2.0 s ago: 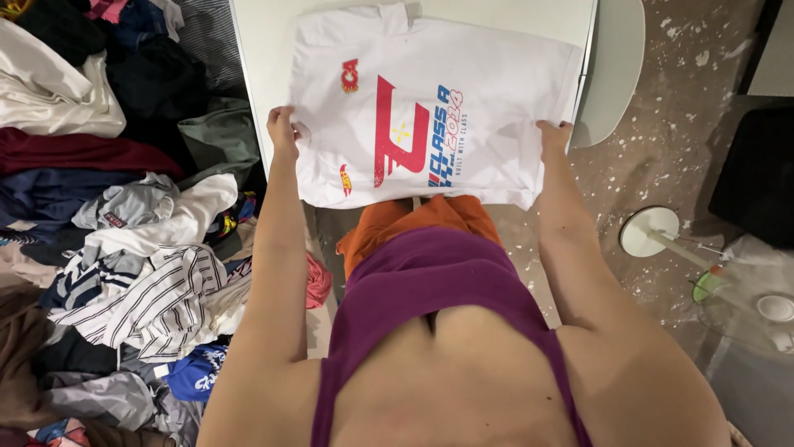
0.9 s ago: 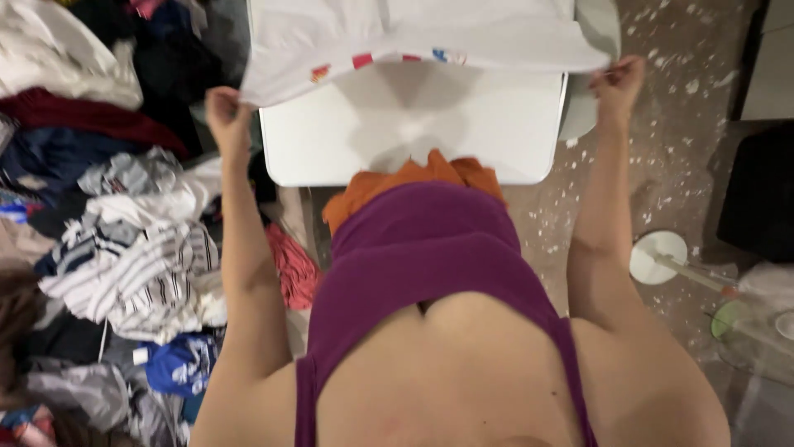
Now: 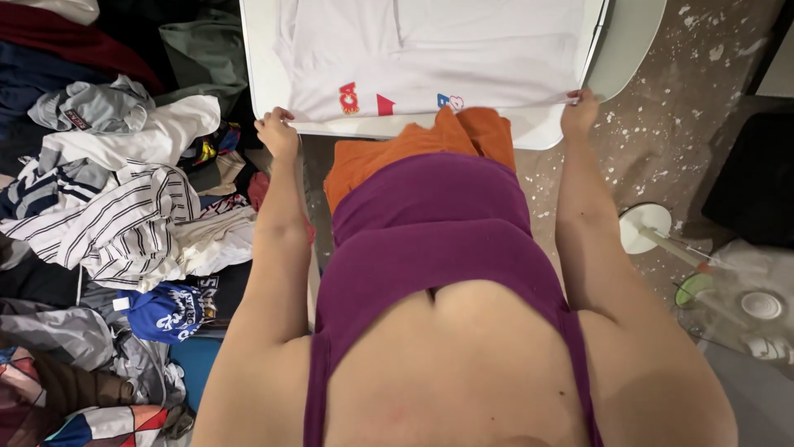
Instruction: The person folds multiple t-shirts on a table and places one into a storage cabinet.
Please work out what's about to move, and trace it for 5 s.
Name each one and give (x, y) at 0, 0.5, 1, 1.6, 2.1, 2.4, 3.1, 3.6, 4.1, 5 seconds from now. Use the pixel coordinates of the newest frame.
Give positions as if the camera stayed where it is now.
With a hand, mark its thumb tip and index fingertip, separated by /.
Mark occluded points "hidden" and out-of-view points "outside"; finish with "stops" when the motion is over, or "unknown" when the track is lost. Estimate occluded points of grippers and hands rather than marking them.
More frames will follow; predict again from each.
white t-shirt with red graphic: (428, 56) (408, 28) (392, 29) (392, 27) (400, 39) (418, 35) (409, 71) (402, 74) (339, 76) (344, 76)
left hand: (285, 123)/(289, 115) (283, 111)/(271, 89) (280, 3)/outside (279, 103)/(281, 88) outside outside (299, 103)/(288, 100) (267, 88)/(253, 78) (263, 82)/(286, 83) (285, 71)/(273, 53)
right hand: (570, 105)/(573, 91) (503, 76)/(500, 53) (358, 17)/(376, 4) (361, 97)/(345, 94) outside outside (532, 85)/(546, 71) (527, 78)/(541, 79) (310, 121)/(306, 94) (393, 70)/(412, 59)

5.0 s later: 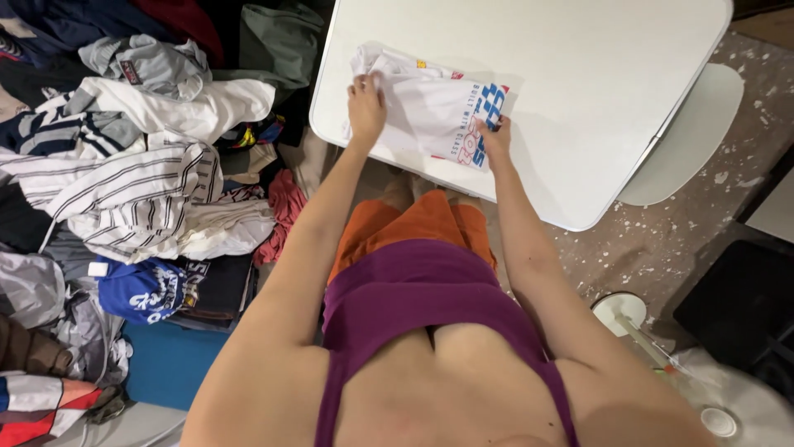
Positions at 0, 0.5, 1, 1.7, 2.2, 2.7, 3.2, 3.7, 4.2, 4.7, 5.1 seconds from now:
white t-shirt with red graphic: (432, 112) (426, 111) (428, 111) (453, 97) (488, 106) (492, 144) outside outside outside outside outside
left hand: (381, 91)/(377, 72) (362, 61)/(362, 49) (370, 67)/(375, 54) (418, 79)/(439, 88) (436, 30)/(468, 45) (463, 100)/(471, 93) outside outside outside outside outside
right hand: (477, 119)/(495, 114) (475, 121)/(491, 117) (468, 120)/(484, 122) (419, 230)/(424, 221) (510, 154)/(519, 142) (527, 158)/(538, 139) outside outside outside outside outside

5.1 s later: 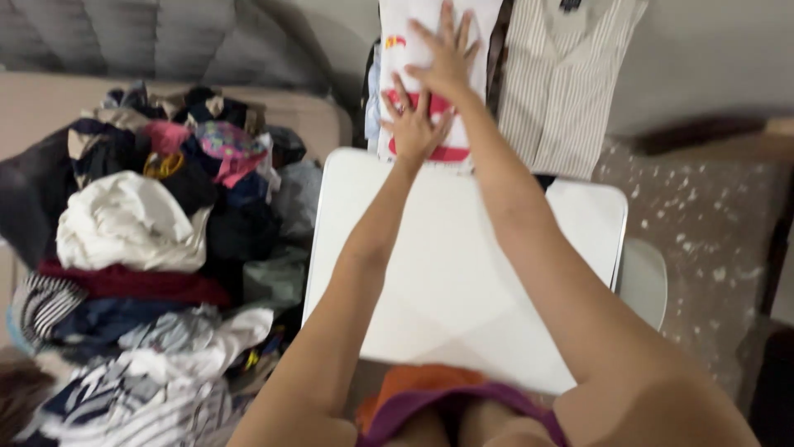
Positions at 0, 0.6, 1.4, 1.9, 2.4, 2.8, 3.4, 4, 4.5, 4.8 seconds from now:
white t-shirt with red graphic: (432, 68) (447, 111) (504, 96) (564, 89) (563, 59) (562, 80) (600, 70) (563, 349) outside outside
white t-shirt with black line drawing: (427, 228) (468, 195) outside (646, 170) (605, 159) (611, 209) outside outside hidden hidden
cream pinstriped collared shirt: (564, 81) (564, 81) (564, 81) (564, 81) (564, 81) (564, 81) (540, 166) (539, 284) (539, 411) outside
left hand: (452, 119)/(426, 84) (413, 156)/(395, 157) (461, 69)/(475, 61) (527, 73)/(506, 63) (502, 137)/(485, 134) (474, 167)/(495, 162) (487, 98)/(528, 104) (541, 327)/(528, 291) outside outside
right hand: (413, 72)/(420, 27) (489, 145)/(482, 150) (544, 189)/(557, 144) (587, 147)/(594, 137) (575, 144)/(587, 150) (577, 148)/(571, 144) (627, 135)/(617, 121) (652, 382)/(590, 351) outside outside

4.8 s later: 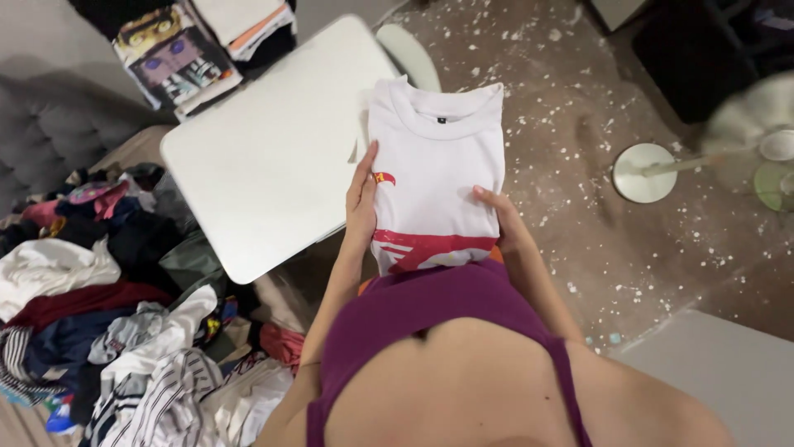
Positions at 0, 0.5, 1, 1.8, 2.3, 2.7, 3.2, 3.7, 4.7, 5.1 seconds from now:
white t-shirt with red graphic: (437, 180) (639, 100) outside outside outside outside outside outside outside outside
cream pinstriped collared shirt: (362, 130) (568, 41) outside outside hidden hidden hidden hidden hidden hidden
left hand: (372, 174)/(364, 143) (597, 87)/(600, 72) outside outside outside outside outside outside outside outside
right hand: (479, 188)/(467, 189) (665, 124)/(651, 118) outside outside outside outside outside outside outside outside

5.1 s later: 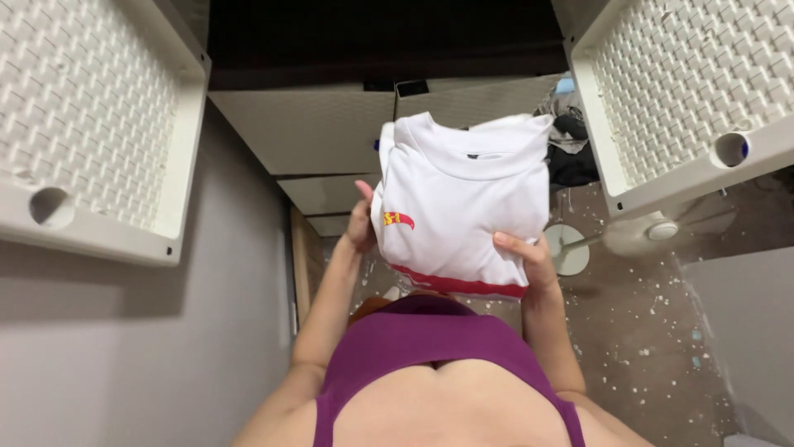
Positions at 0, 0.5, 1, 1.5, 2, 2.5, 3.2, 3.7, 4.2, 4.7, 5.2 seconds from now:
white t-shirt with red graphic: (462, 209) (513, 204) (614, 214) (543, 179) outside outside outside outside outside outside outside
white t-shirt with black line drawing: hidden hidden hidden hidden (418, 67) (404, 51) (406, 59) (379, 43) (370, 24) (379, 42) (410, 56)
cream pinstriped collared shirt: hidden (395, 160) hidden hidden hidden hidden hidden hidden (378, 46) (391, 52) hidden
left hand: (359, 182)/(403, 182) (435, 224)/(454, 196) (555, 193)/(546, 180) (476, 171)/(469, 144) outside (367, 18)/(344, 9) (379, 65)/(346, 33) (367, 49)/(332, 21) (354, 51)/(348, 48) (333, 26)/(340, 43) (361, 13)/(346, 22)
right hand: (501, 235)/(498, 215) (564, 207)/(550, 168) (643, 214)/(637, 183) (585, 170)/(577, 133) outside (427, 10)/outside (428, 72)/(437, 14) (398, 52)/outside (404, 23)/outside (396, 33)/outside outside

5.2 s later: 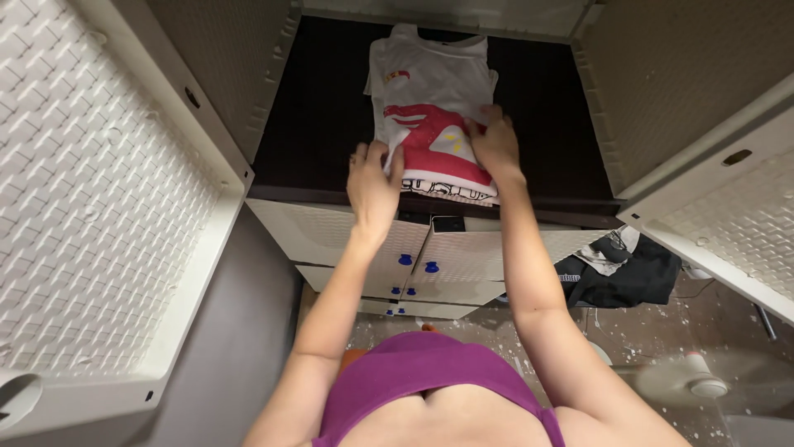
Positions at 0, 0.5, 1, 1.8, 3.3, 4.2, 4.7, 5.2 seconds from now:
white t-shirt with red graphic: (434, 112) (430, 105) (447, 91) (548, 191) hidden hidden hidden hidden
left hand: (401, 152)/(385, 157) (395, 165)/(398, 138) (420, 184)/(439, 160) outside outside unknown
right hand: (468, 119)/(482, 105) (476, 164)/(491, 146) (451, 179)/(472, 150) outside outside unknown

